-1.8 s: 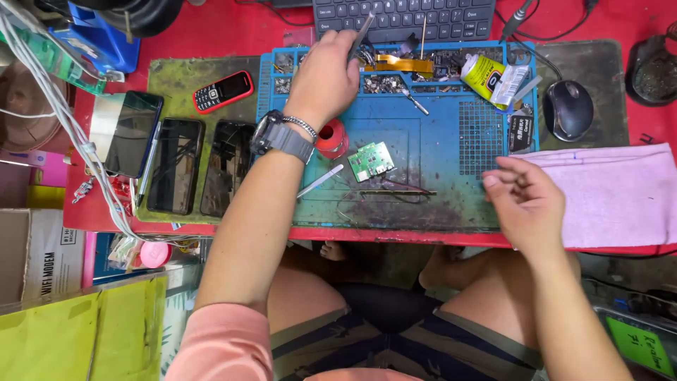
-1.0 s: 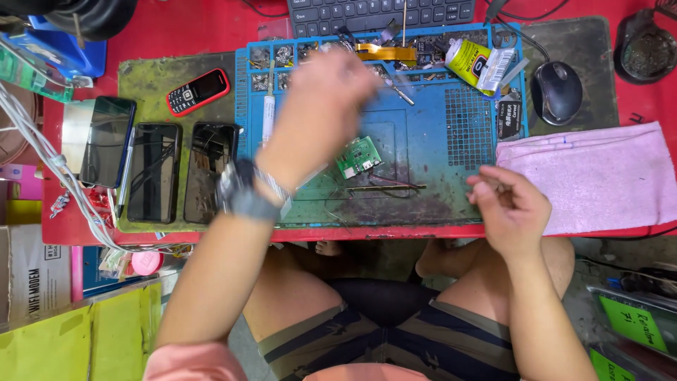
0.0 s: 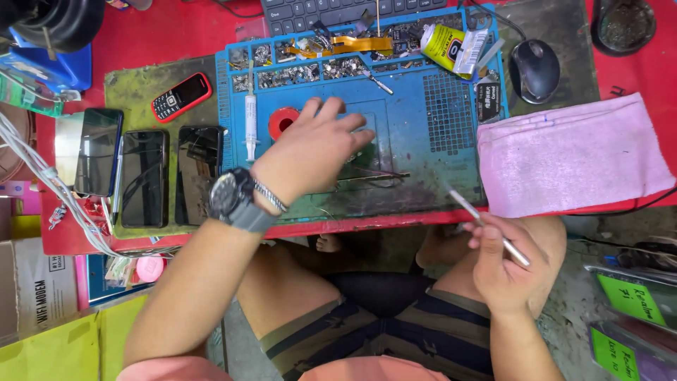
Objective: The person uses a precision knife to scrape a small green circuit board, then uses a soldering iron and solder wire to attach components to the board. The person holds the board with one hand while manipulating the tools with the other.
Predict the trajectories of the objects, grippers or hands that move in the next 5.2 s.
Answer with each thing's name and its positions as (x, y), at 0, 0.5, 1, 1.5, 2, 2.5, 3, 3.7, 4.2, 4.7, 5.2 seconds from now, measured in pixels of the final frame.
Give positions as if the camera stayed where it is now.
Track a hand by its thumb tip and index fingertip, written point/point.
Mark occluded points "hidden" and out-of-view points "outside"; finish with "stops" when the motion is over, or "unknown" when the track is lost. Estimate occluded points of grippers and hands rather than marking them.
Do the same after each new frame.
silver precision knife: (487, 225) (495, 249) (463, 359) (426, 380) outside outside outside outside outside outside outside
small green circuit board with yellow antenna strip: (327, 155) (324, 164) (334, 282) (305, 334) outside outside outside outside outside outside outside
left hand: (328, 150)/(370, 133) (322, 175)/(330, 163) (343, 261)/(350, 268) (342, 315)/(339, 308) (241, 333)/(267, 316) (230, 314)/(248, 305) (233, 317)/(255, 311) (234, 314)/(257, 311) (240, 313)/(260, 309) (244, 304)/(264, 306) (236, 313)/(255, 308)
right hand: (491, 226)/(483, 216) (469, 224)/(470, 210) (450, 362)/(464, 341) outside outside/(341, 361) outside/(303, 360) (299, 379)/(300, 357) (293, 377)/(288, 356) (302, 375)/(294, 360) (299, 375)/(293, 354) (303, 378)/(301, 357)

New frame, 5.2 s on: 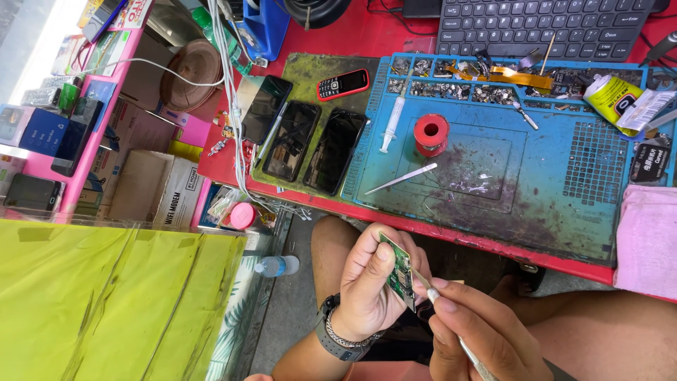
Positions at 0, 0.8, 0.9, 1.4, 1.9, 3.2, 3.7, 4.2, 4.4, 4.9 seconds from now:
silver precision knife: (470, 353) (472, 361) (475, 359) (498, 356) (481, 369) (459, 364) (460, 363) (457, 361) stops
small green circuit board with yellow antenna strip: (399, 272) (400, 286) (396, 282) (398, 289) (392, 294) (395, 289) (397, 288) (395, 289) stops
left hand: (387, 250)/(402, 253) (383, 275)/(418, 256) (410, 292)/(413, 251) (413, 291)/(423, 256) (420, 298)/(403, 264) (419, 297)/(404, 268) (418, 297)/(408, 269) (415, 298)/(406, 270) (414, 296)/(407, 269) (411, 293)/(405, 268)
right hand: (439, 320)/(444, 301) (447, 327)/(446, 314) (447, 327)/(449, 314) (477, 331)/(475, 315) (458, 338)/(459, 322) (434, 334)/(443, 321) (438, 342)/(444, 325) (440, 339)/(439, 324) (440, 335)/(439, 323) (439, 329)/(432, 322)

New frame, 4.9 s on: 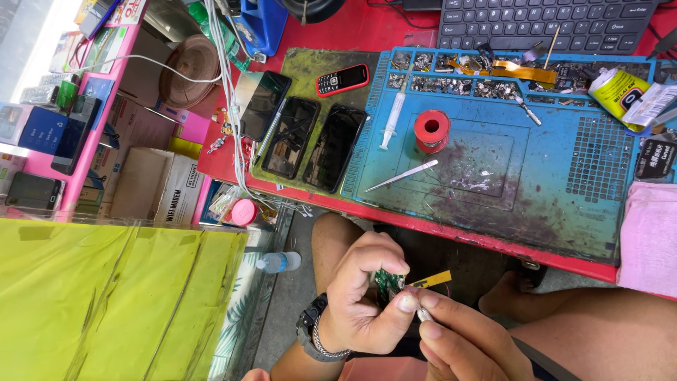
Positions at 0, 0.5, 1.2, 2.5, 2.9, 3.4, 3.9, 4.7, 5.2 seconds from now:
silver precision knife: (452, 362) (448, 360) (464, 361) (457, 366) (454, 365) (457, 368) (470, 367) (468, 367) (462, 367)
right hand: (436, 329)/(429, 323) (432, 334)/(429, 322) (450, 333)/(443, 318) (435, 330)/(433, 323) (428, 339)/(431, 324) (432, 340)/(431, 330) (449, 333)/(448, 329) (442, 329)/(449, 324) (436, 335)/(441, 325)

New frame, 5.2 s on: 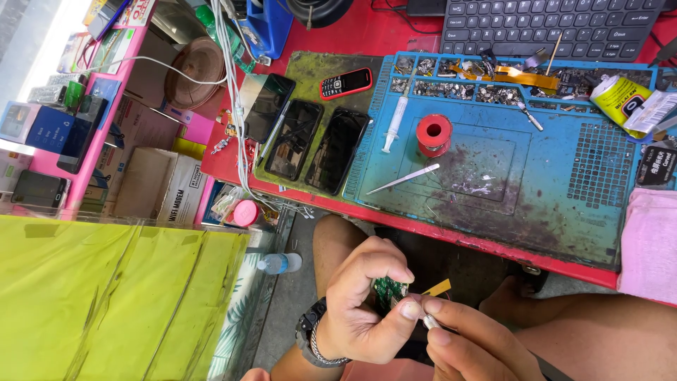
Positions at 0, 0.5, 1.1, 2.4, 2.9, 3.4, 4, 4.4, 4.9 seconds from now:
silver precision knife: (461, 368) (455, 366) (470, 363) (486, 358) (475, 365) (468, 372) (492, 359) (488, 369) (515, 351)
left hand: (411, 299)/(407, 277) (407, 298)/(406, 276) (406, 297)/(403, 270) (418, 299)/(409, 266) (421, 300)/(408, 275) (416, 307)/(409, 282) (420, 307)/(407, 275) (417, 309)/(406, 281) (424, 312)/(411, 282)
right hand: (436, 337)/(441, 327) (425, 341)/(430, 328) (438, 358)/(437, 327) (456, 325)/(460, 312) (450, 333)/(449, 319) outside/(429, 345) (464, 327)/(465, 332) (462, 337)/(457, 335) (490, 335)/(488, 319)

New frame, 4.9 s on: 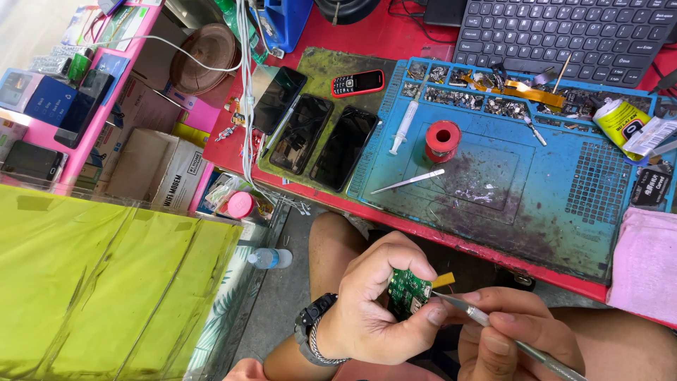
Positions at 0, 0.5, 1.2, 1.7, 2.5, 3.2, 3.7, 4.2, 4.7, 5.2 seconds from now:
silver precision knife: (525, 348) (520, 358) (543, 349) outside outside outside outside outside outside outside
small green circuit board with yellow antenna strip: (408, 292) (418, 289) (411, 305) (382, 326) (525, 341) (588, 351) (585, 349) (576, 345) (570, 343) (570, 341)
left hand: (441, 305)/(429, 275) (437, 301)/(433, 273) (431, 364)/(436, 273) (395, 367)/(445, 326) (602, 278)/(485, 297) outside/(546, 315) outside/(555, 315) outside/(556, 314) outside/(563, 316) outside/(553, 315)
right hand: (502, 332)/(499, 317) (476, 333)/(497, 332) (501, 331)/(546, 327) outside/(607, 364) outside outside outside outside outside outside

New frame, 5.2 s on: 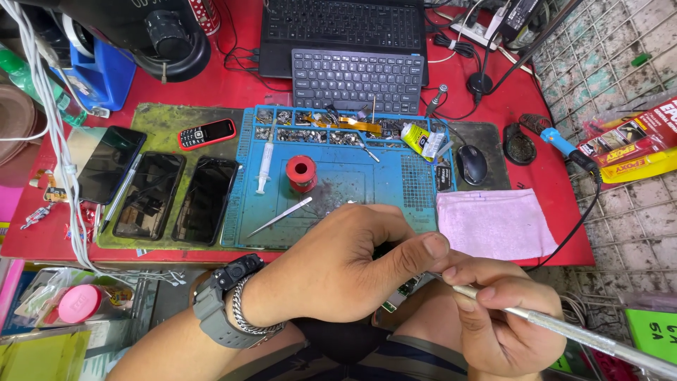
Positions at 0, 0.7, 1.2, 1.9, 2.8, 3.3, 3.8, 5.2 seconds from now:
silver precision knife: (561, 327) (561, 325) (543, 337) (564, 322) (556, 321) (558, 323) (564, 310) (569, 313)
small green circuit board with yellow antenna strip: (402, 291) (404, 288) (403, 288) (401, 288) (397, 288) (395, 286) (393, 283) (395, 277)
left hand: (442, 242)/(393, 279) (446, 243)/(392, 277) (443, 243)/(389, 277) (443, 244)/(388, 280) (439, 246)/(395, 276) (430, 240)/(422, 268) (429, 234)/(411, 271) (424, 228)/(385, 264)
right hand: (463, 299)/(490, 297) (465, 297)/(491, 297) (458, 297)/(470, 301) (466, 295)/(488, 296) (457, 296)/(472, 292) (461, 294)/(478, 290) (462, 291)/(482, 284) (466, 292)/(486, 285)

